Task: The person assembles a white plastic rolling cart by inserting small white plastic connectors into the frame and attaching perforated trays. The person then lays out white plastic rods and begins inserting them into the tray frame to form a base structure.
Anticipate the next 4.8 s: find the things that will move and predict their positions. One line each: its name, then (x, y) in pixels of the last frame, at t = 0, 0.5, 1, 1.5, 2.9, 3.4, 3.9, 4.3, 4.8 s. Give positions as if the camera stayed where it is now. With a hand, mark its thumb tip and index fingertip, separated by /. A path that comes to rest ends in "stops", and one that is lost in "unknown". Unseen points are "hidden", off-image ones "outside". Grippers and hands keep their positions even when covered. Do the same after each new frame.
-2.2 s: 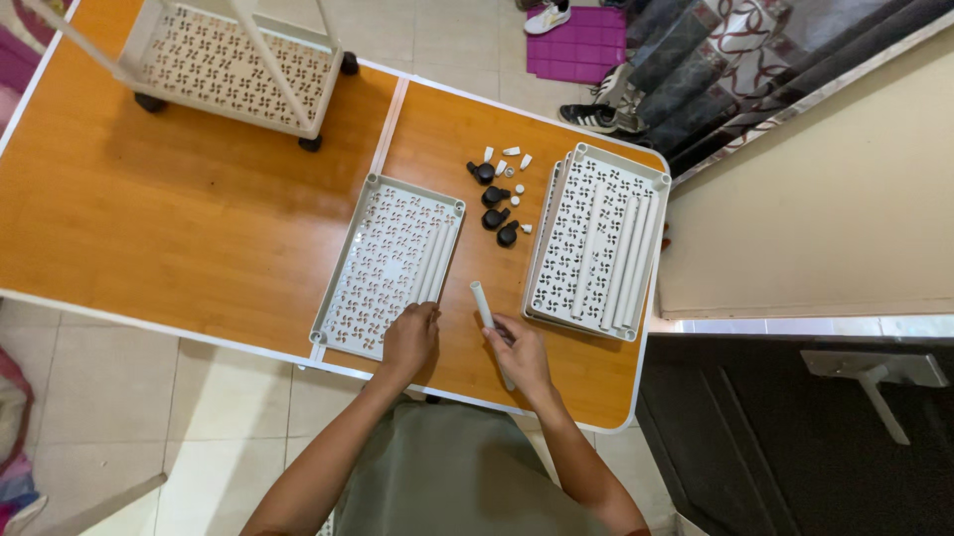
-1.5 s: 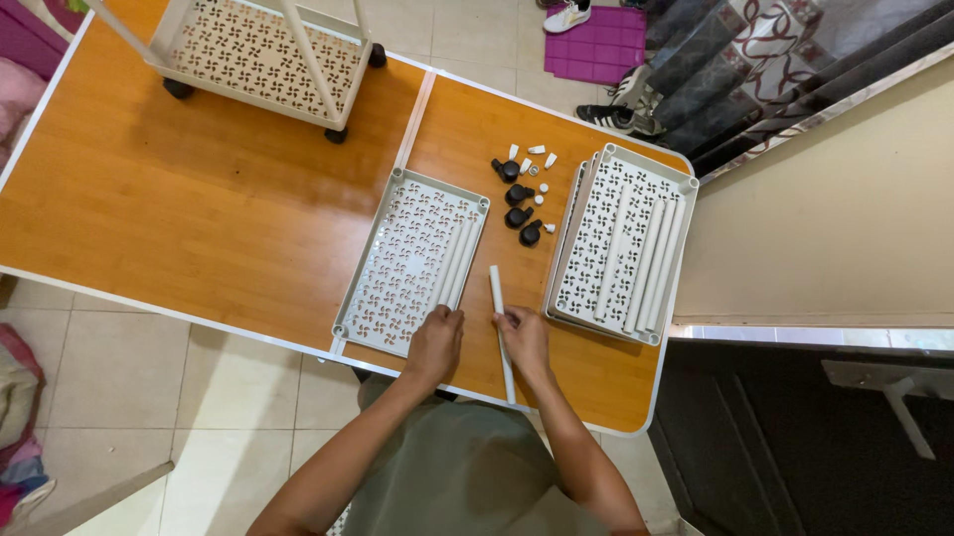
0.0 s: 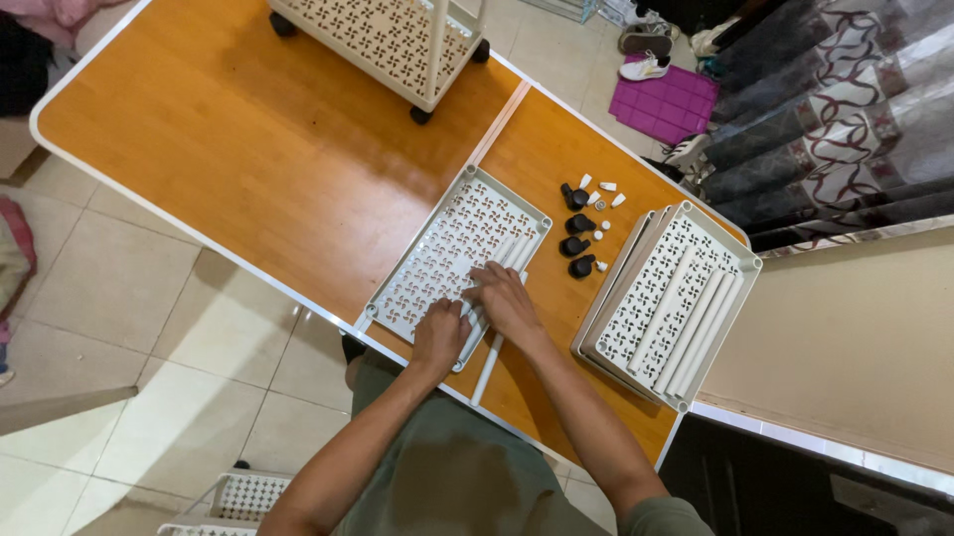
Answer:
white plastic rod: (495, 290) (516, 302) (533, 329) (545, 370) stops
white plastic rod: (489, 283) (489, 283) (489, 283) (489, 283) (529, 293) (538, 321) (529, 331) stops
white plastic rod: (477, 280) (477, 280) (477, 280) (477, 280) (477, 280) (477, 280) (477, 280) (477, 280) (494, 293)
left hand: (465, 321)/(459, 312) (496, 338)/(492, 321) (513, 367)/(507, 356) (509, 349)/(506, 335) (500, 343)/(495, 328) (515, 368)/(510, 358) (512, 371)/(513, 354) (477, 336)/(480, 324) (462, 329)/(460, 318)
right hand: (488, 309)/(467, 296) (522, 332)/(505, 310) (539, 359)/(525, 337) (523, 340)/(509, 323) (520, 329)/(508, 315) (539, 361)/(529, 334) (526, 369)/(521, 340) (505, 330)/(496, 313) (493, 322)/(475, 303)

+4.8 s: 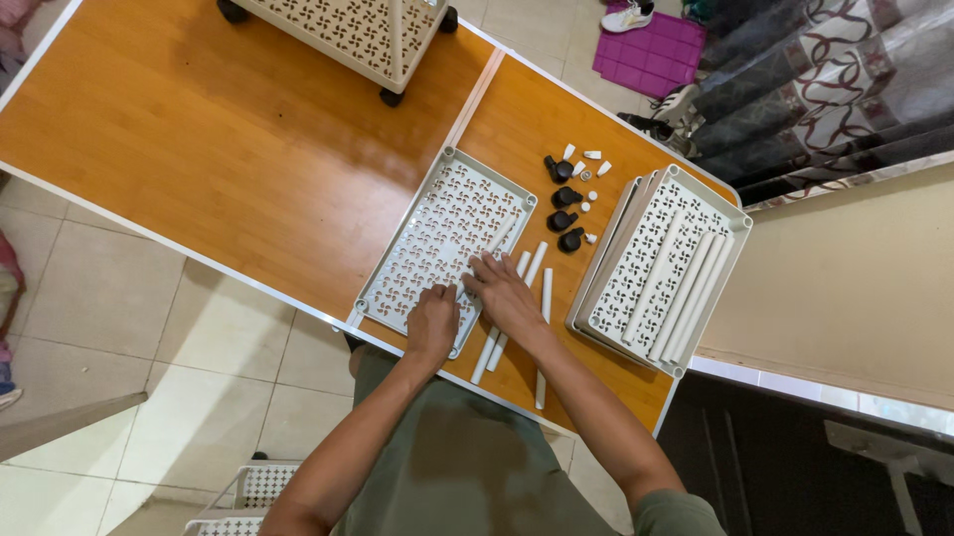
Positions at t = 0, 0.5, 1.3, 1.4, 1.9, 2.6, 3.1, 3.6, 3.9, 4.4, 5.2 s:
white perforated tray: (447, 250) (447, 250) (447, 250) (447, 250) (447, 250) (449, 252) (457, 242) (455, 225) (444, 212) (445, 210) (439, 216)
white plastic rod: (484, 265) (491, 281) (540, 312) (538, 312) (527, 310) stops
left hand: (455, 304)/(452, 293) (471, 318)/(467, 300) (519, 356)/(519, 331) (519, 356)/(518, 329) (506, 339)/(508, 317) (482, 323)/(492, 297) (455, 306)/(467, 277) (421, 275)/(435, 254) (392, 296)/(406, 271) (387, 306)/(404, 269) (383, 312)/(413, 265)
right hand: (486, 294)/(467, 277) (494, 302)/(475, 285) (546, 343)/(526, 323) (545, 342)/(525, 323) (536, 337)/(517, 313) (494, 325)/(495, 298) (468, 319)/(485, 285) (430, 297)/(447, 259) (417, 277)/(428, 241) (430, 275)/(426, 231) (472, 327)/(485, 303)

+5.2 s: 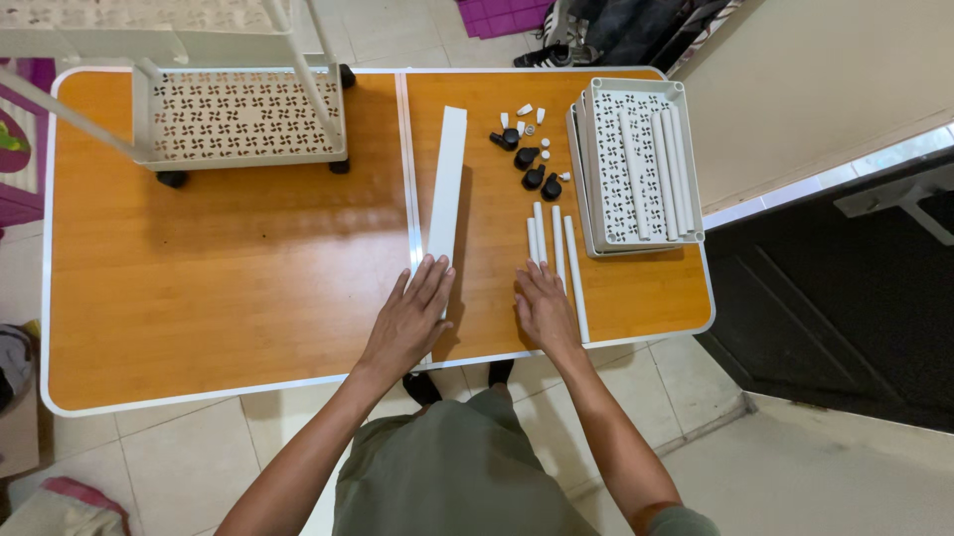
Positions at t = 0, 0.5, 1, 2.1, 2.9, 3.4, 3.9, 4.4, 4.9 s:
white perforated tray: (443, 223) (442, 212) (442, 212) (442, 212) (442, 212) (442, 212) (433, 212) (441, 205) (437, 201)
white plastic rod: (535, 275) (535, 275) (540, 277) (541, 256) (602, 283) (524, 322) (532, 318) (517, 298) (514, 292)
left hand: (449, 323)/(451, 269) (491, 329)/(489, 293) (537, 304)/(536, 290) (539, 259)/(535, 259) (589, 279)/(589, 256) (536, 336)/(534, 326) (435, 331)/(439, 301) (417, 319)/(442, 285) (411, 311)/(439, 280)
right hand: (521, 297)/(520, 272) (533, 295)/(532, 271) (546, 298)/(544, 279) (558, 296)/(553, 258) (609, 290)/(605, 267) (536, 332)/(535, 310) (509, 329)/(483, 309) (482, 316)/(461, 297) (478, 310)/(454, 291)

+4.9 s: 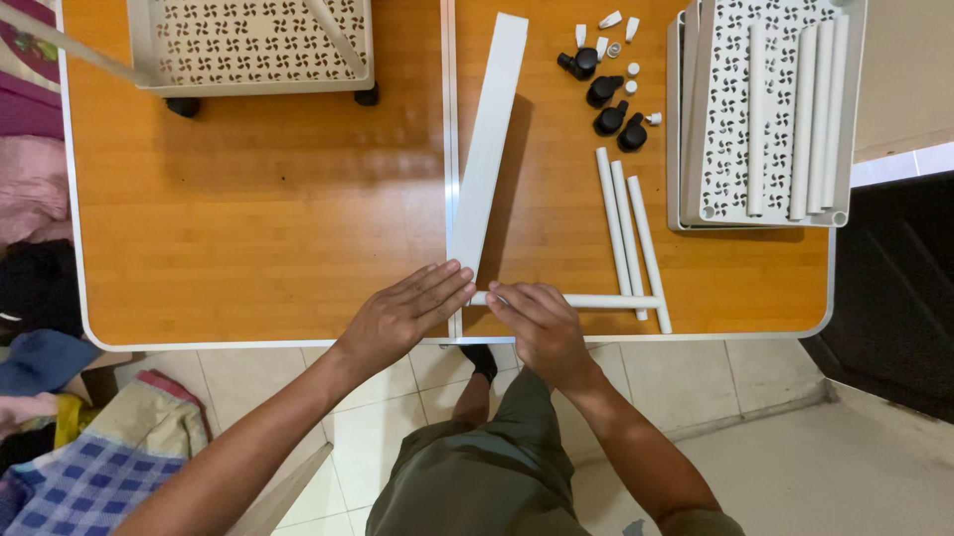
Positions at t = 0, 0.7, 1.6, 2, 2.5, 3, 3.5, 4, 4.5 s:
white perforated tray: (486, 161) (495, 163) (492, 167) (489, 170) (498, 250) (532, 202) (542, 183) (557, 192) (532, 179)
white plastic rod: (566, 301) (581, 323) (587, 320) (607, 311) (690, 257) (723, 112) (680, 130) (682, 135) (681, 119)
left hand: (438, 310)/(473, 281) (443, 305)/(475, 287) (443, 307)/(477, 285) (440, 318)/(475, 291) (494, 342)/(522, 305) (564, 324)/(570, 263) (638, 287)/(657, 242) (663, 298)/(686, 259) (639, 315)/(668, 286)
right hand: (520, 314)/(491, 293) (505, 312)/(487, 294) (487, 300)/(485, 289) (503, 310)/(500, 290) (582, 295)/(563, 273) (632, 110)/(629, 78) (658, 108)/(657, 77) (690, 137)/(704, 95) (725, 264)/(727, 248)

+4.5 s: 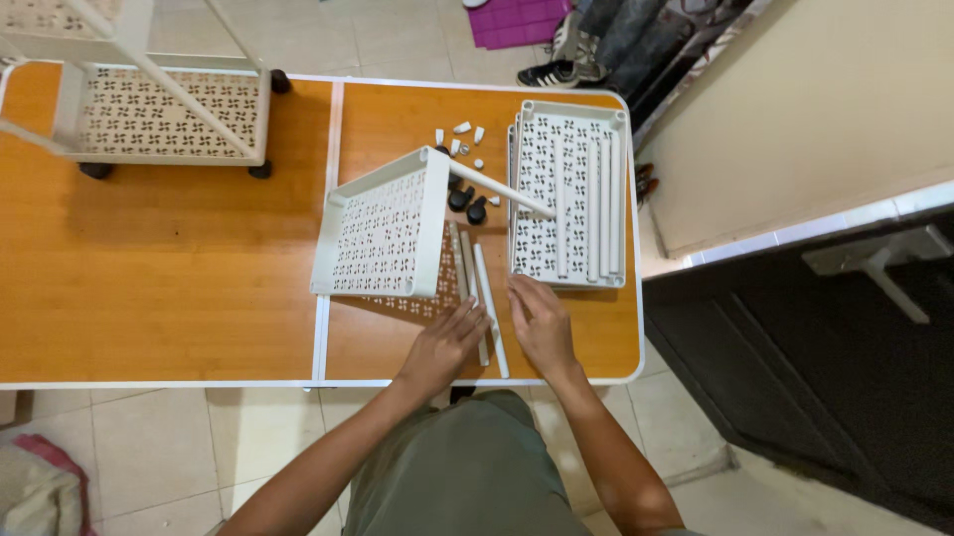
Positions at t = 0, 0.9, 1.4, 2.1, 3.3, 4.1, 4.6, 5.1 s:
white perforated tray: (382, 231) (382, 231) (382, 231) (382, 231) (349, 224) (314, 229) (324, 214) (323, 216)
white plastic rod: (490, 310) (510, 311) (530, 309) (533, 316) (467, 291) (390, 287) (384, 282) (381, 281)
left hand: (466, 343)/(486, 317) (507, 325)/(522, 314) (527, 342)/(558, 320) (467, 320)/(490, 286) (361, 277)/(368, 248) (286, 287)/(277, 253) (251, 308)/(273, 257) (254, 297)/(266, 259)
right hand: (513, 295)/(513, 282) (523, 345)/(531, 328) (554, 346)/(565, 324) (523, 320)/(521, 298) (463, 299)/(457, 279) (390, 298)/(370, 276) (384, 297)/(337, 273) (358, 294)/(297, 273)

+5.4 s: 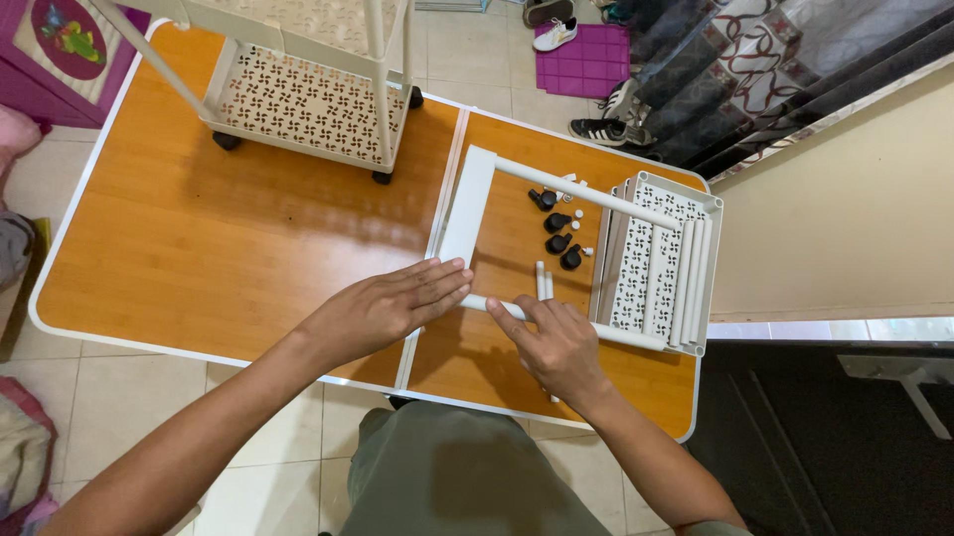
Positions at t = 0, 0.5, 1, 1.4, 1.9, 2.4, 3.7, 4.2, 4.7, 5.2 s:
white perforated tray: (462, 231) (466, 229) (468, 230) (464, 233) (460, 228) (408, 295) (415, 265) (415, 268) (416, 264) (407, 265)
white plastic rod: (563, 322) (561, 324) (564, 328) (568, 328) (572, 298) (544, 239) (505, 209) stops
left hand: (421, 313)/(470, 283) (414, 304)/(464, 283) (421, 307)/(467, 287) (424, 311)/(472, 286) (439, 295)/(470, 256) (446, 255)/(451, 205) (385, 402)/(380, 332) (369, 392)/(381, 349) (355, 386)/(387, 358) (353, 350)/(392, 315)
right hand: (525, 331)/(491, 301) (520, 324)/(488, 299) (519, 332)/(486, 300) (502, 326)/(490, 301) (522, 281)/(510, 264) (491, 232)/(485, 210) (409, 339)/(381, 310) (390, 378)/(375, 324) (392, 381)/(376, 329) (399, 331)/(386, 281)

